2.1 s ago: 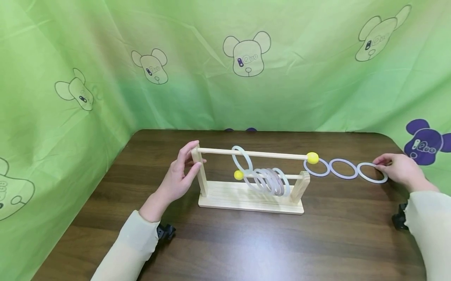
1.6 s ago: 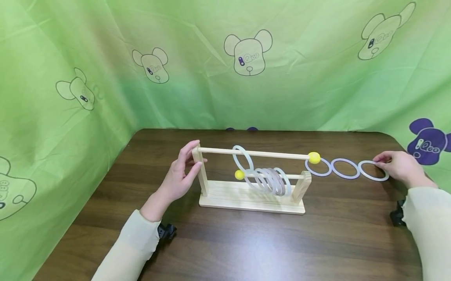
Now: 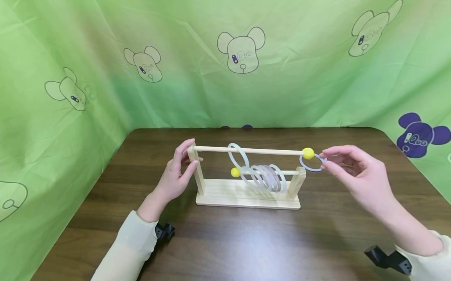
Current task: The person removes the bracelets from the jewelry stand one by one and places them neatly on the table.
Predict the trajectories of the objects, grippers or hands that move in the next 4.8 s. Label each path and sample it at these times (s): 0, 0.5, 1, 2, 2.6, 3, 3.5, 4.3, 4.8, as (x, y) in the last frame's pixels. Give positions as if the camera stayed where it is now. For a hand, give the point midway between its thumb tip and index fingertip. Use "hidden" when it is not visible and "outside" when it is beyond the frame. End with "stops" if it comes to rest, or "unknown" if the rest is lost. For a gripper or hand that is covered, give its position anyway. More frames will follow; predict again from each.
pale green translucent bangle: (238, 157) (238, 157) (238, 157) (241, 158) (252, 160) (260, 161) (268, 161) (282, 160) (296, 157)
right hand: (336, 159) (292, 174) (267, 172) (257, 167) (268, 167) (278, 168) (288, 167) (303, 166) (319, 163)

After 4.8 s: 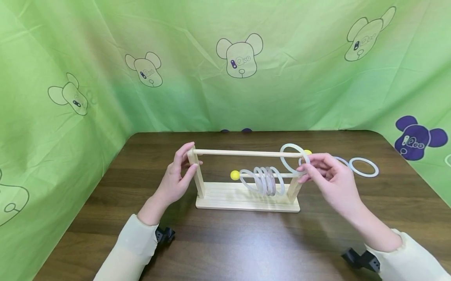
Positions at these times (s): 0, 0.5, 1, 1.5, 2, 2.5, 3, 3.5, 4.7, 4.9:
pale green translucent bangle: (295, 159) (311, 154) (331, 151) (338, 157) (331, 170) (325, 182) (323, 183) (324, 188) (319, 185) (319, 185)
right hand: (316, 165) (332, 159) (355, 152) (364, 152) (352, 165) (342, 173) (340, 175) (341, 180) (335, 178) (335, 178)

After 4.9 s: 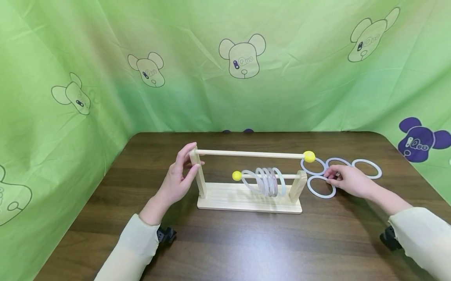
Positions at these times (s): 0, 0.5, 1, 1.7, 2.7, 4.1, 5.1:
pale lavender translucent bangle: (254, 181) (254, 181) (254, 181) (254, 181) (253, 181) (246, 183) (240, 182)
right hand: (338, 179) (342, 174) (328, 185) (285, 198) (274, 190) (259, 195) (255, 194)

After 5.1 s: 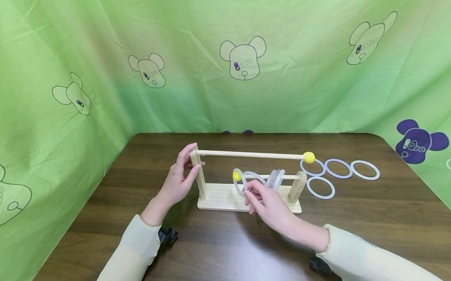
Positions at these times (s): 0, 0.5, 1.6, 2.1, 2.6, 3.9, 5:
pale lavender translucent bangle: (240, 183) (236, 187) (276, 201) (309, 186) (334, 177) (356, 181) (352, 191)
right hand: (255, 195) (253, 200) (299, 203) (335, 186) (360, 174) (378, 174) (368, 183)

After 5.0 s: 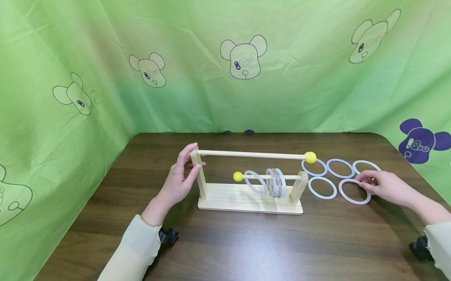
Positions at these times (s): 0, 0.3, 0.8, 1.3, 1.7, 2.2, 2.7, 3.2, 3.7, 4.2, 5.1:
right hand: (371, 184) (368, 184) (367, 182) (368, 179) (359, 177) (343, 183) (323, 191) (295, 196) (283, 190) (280, 185) (273, 182)

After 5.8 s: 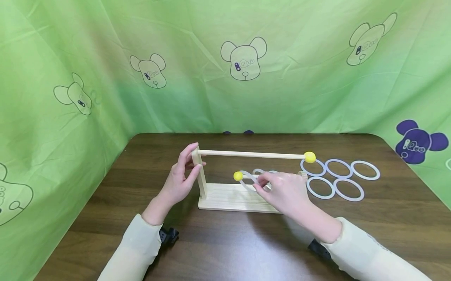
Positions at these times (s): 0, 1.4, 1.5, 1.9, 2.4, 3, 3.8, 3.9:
pale gray translucent bangle: (251, 180) (244, 187) (246, 189) (256, 197) (287, 196) (331, 187) (369, 183) (373, 184)
right hand: (269, 183) (262, 183) (264, 185) (270, 189) (306, 188) (353, 178) (394, 173) (395, 174)

